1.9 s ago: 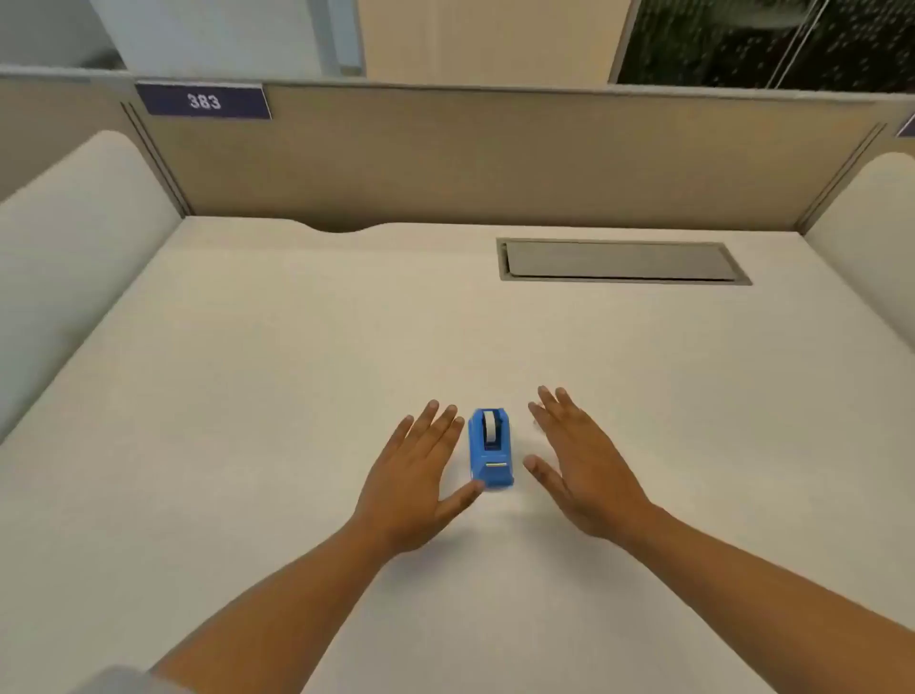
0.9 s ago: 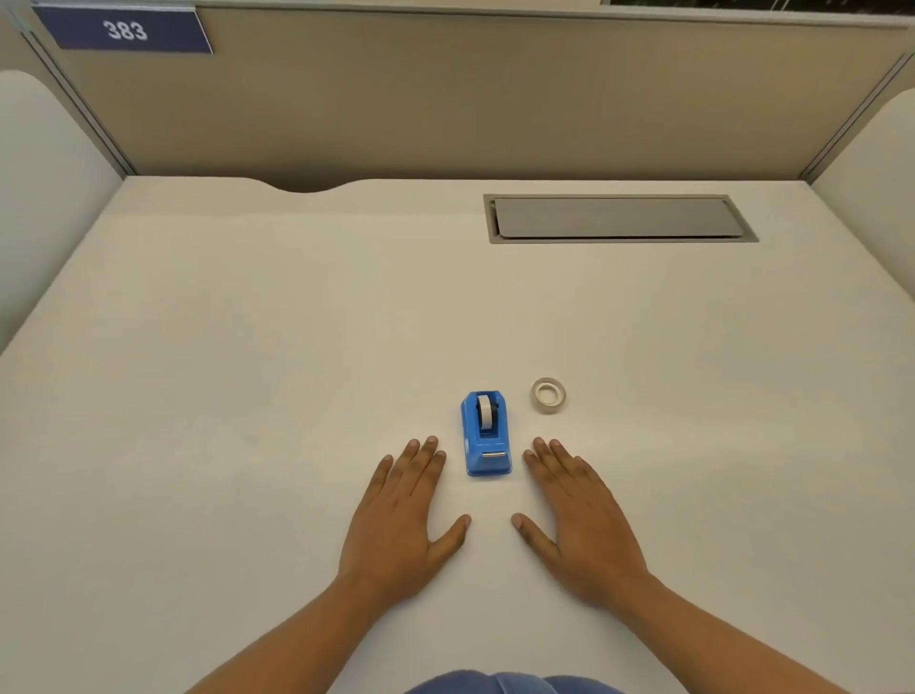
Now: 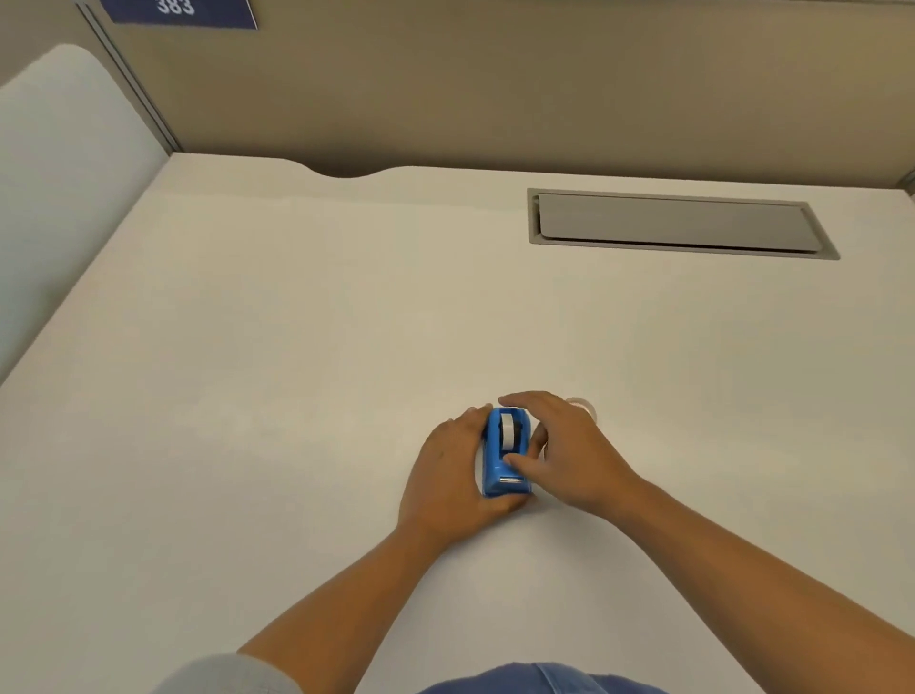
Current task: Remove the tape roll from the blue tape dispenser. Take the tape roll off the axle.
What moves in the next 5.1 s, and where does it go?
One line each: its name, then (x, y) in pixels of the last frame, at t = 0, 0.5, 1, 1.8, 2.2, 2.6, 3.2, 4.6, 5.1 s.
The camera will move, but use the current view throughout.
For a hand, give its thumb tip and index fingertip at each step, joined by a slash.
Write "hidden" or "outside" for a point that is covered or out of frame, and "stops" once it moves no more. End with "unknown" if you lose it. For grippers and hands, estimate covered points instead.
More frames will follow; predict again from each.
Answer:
white tape roll: (508, 431) (508, 435) (507, 428) (501, 414) (538, 438) (572, 526) (576, 554) (586, 465) (581, 461)
black plastic axle: (510, 432) (511, 437) (513, 429) (507, 416) (541, 439) (569, 526) (579, 551) (530, 486) (530, 471)
left hand: (532, 490)/(497, 407) (533, 487)/(494, 408) (537, 487)/(498, 410) (538, 485)/(500, 415) (537, 493)/(489, 393) (572, 533)/(569, 502) (576, 570)/(562, 524) (524, 498)/(521, 473) (524, 483)/(521, 460)
right hand: (506, 459)/(498, 404) (510, 447)/(489, 416) (508, 436)/(487, 425) (503, 427)/(490, 418) (534, 453)/(524, 444) (558, 552)/(549, 526) (563, 597)/(592, 533) (568, 483)/(588, 442) (562, 479)/(586, 438)

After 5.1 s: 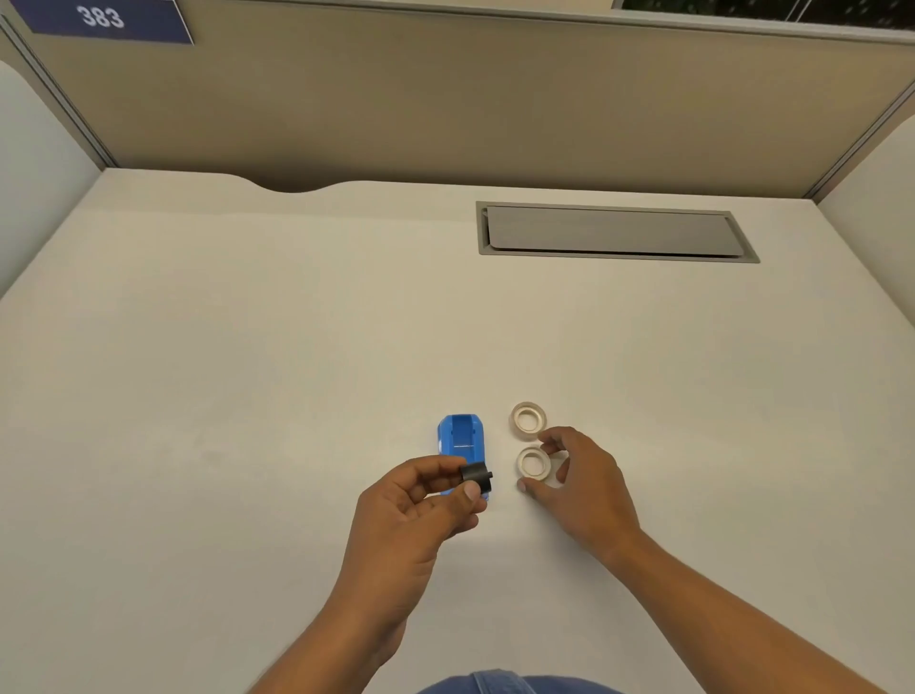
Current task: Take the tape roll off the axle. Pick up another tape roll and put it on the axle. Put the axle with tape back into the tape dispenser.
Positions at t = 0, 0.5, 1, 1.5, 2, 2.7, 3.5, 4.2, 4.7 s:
clear beige tape roll: (528, 419) (528, 419) (534, 418) (554, 429) (545, 499) (506, 521) (503, 521) (479, 468) (471, 432)
black plastic axle: (478, 477) (476, 467) (465, 466) (473, 474) (486, 511) (489, 522) (490, 522) (470, 469) (464, 432)
left hand: (472, 488)/(469, 466) (470, 477)/(469, 458) (461, 475)/(458, 456) (469, 491)/(455, 466) (495, 529)/(476, 513) (495, 546)/(489, 514) (472, 522)/(484, 512) (455, 466)/(464, 467) (450, 428)/(453, 421)
right hand: (516, 483)/(538, 440) (530, 430)/(539, 396) (522, 431)/(529, 397) (544, 429)/(558, 400) (544, 521)/(550, 474) (510, 557)/(517, 491) (506, 526)/(497, 506) (485, 467)/(482, 462) (478, 432)/(473, 428)

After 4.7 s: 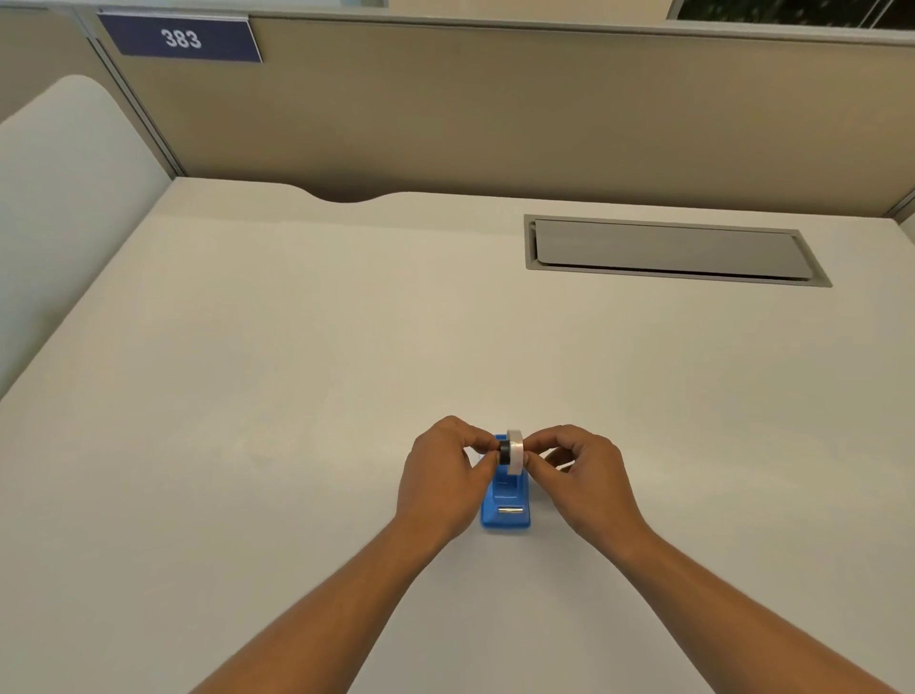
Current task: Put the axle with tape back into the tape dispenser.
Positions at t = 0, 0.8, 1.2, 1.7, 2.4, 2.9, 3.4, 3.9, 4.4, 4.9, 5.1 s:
left hand: (493, 447)/(496, 440) (491, 445)/(490, 438) (509, 505)/(491, 423) (514, 514)/(496, 425) (518, 515)/(499, 429) (510, 451)/(504, 438) (507, 461)/(504, 444) (498, 477)/(500, 444) (509, 470)/(502, 445) (506, 460)/(501, 437) (503, 469)/(505, 444)
right hand: (522, 453)/(517, 449) (511, 475)/(507, 423) (506, 466)/(503, 421) (505, 466)/(505, 426) (509, 482)/(506, 434) (512, 447)/(510, 442) (502, 478)/(512, 444) (512, 479)/(515, 438) (505, 479)/(510, 436) stops

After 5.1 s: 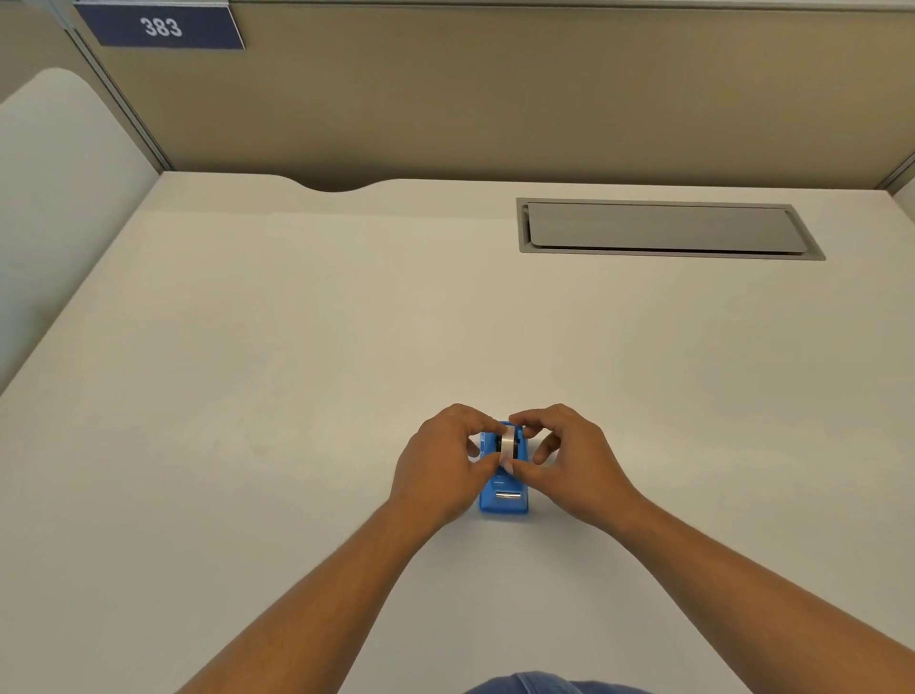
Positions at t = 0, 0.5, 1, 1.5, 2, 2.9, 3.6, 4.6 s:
left hand: (503, 451)/(504, 427) (501, 431)/(513, 420) (490, 420)/(512, 424) (493, 418)/(495, 421) (492, 427)/(503, 414) (507, 426)/(507, 423) (507, 419)/(509, 415) (503, 510)/(486, 394)
right hand: (502, 461)/(508, 421) (508, 464)/(503, 424) (504, 462)/(504, 426) (506, 469)/(506, 426) (508, 459)/(506, 426) (502, 458)/(505, 432) (513, 427)/(509, 424) (515, 467)/(508, 466)

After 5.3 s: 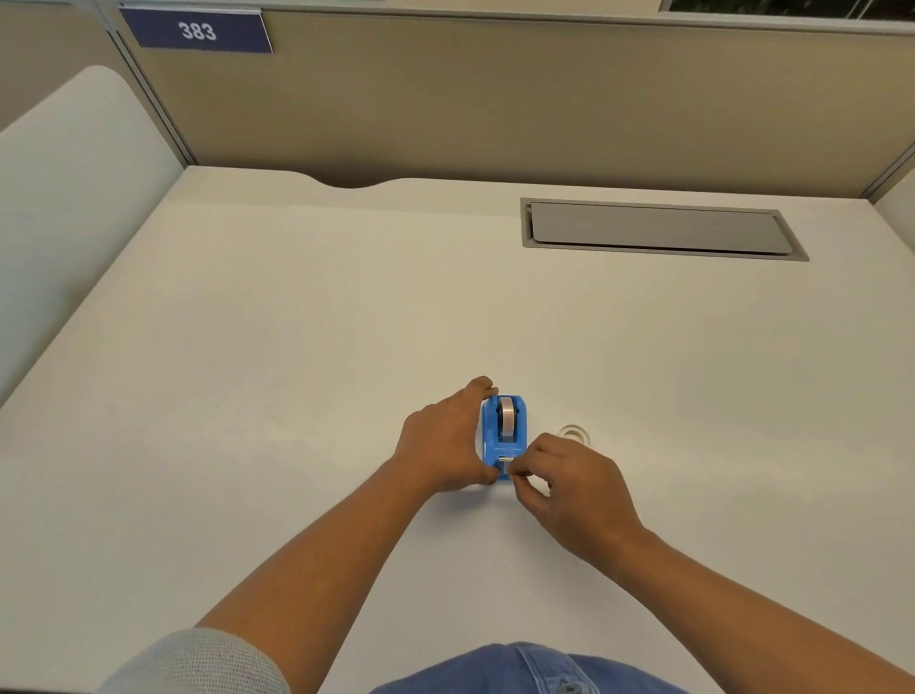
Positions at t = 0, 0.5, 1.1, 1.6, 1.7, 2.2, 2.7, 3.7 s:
left hand: (507, 475)/(492, 384) (508, 475)/(493, 386) (518, 479)/(491, 380) (523, 468)/(493, 382) (522, 469)/(492, 382) (519, 474)/(493, 395) (498, 430)/(452, 368) (451, 437)/(425, 393)
right hand: (514, 480)/(512, 476) (517, 492)/(522, 490) (522, 492)/(528, 489) (531, 498)/(540, 500) (531, 498)/(540, 500) (534, 499)/(542, 501) (547, 495)/(551, 491) (603, 449)/(618, 403)

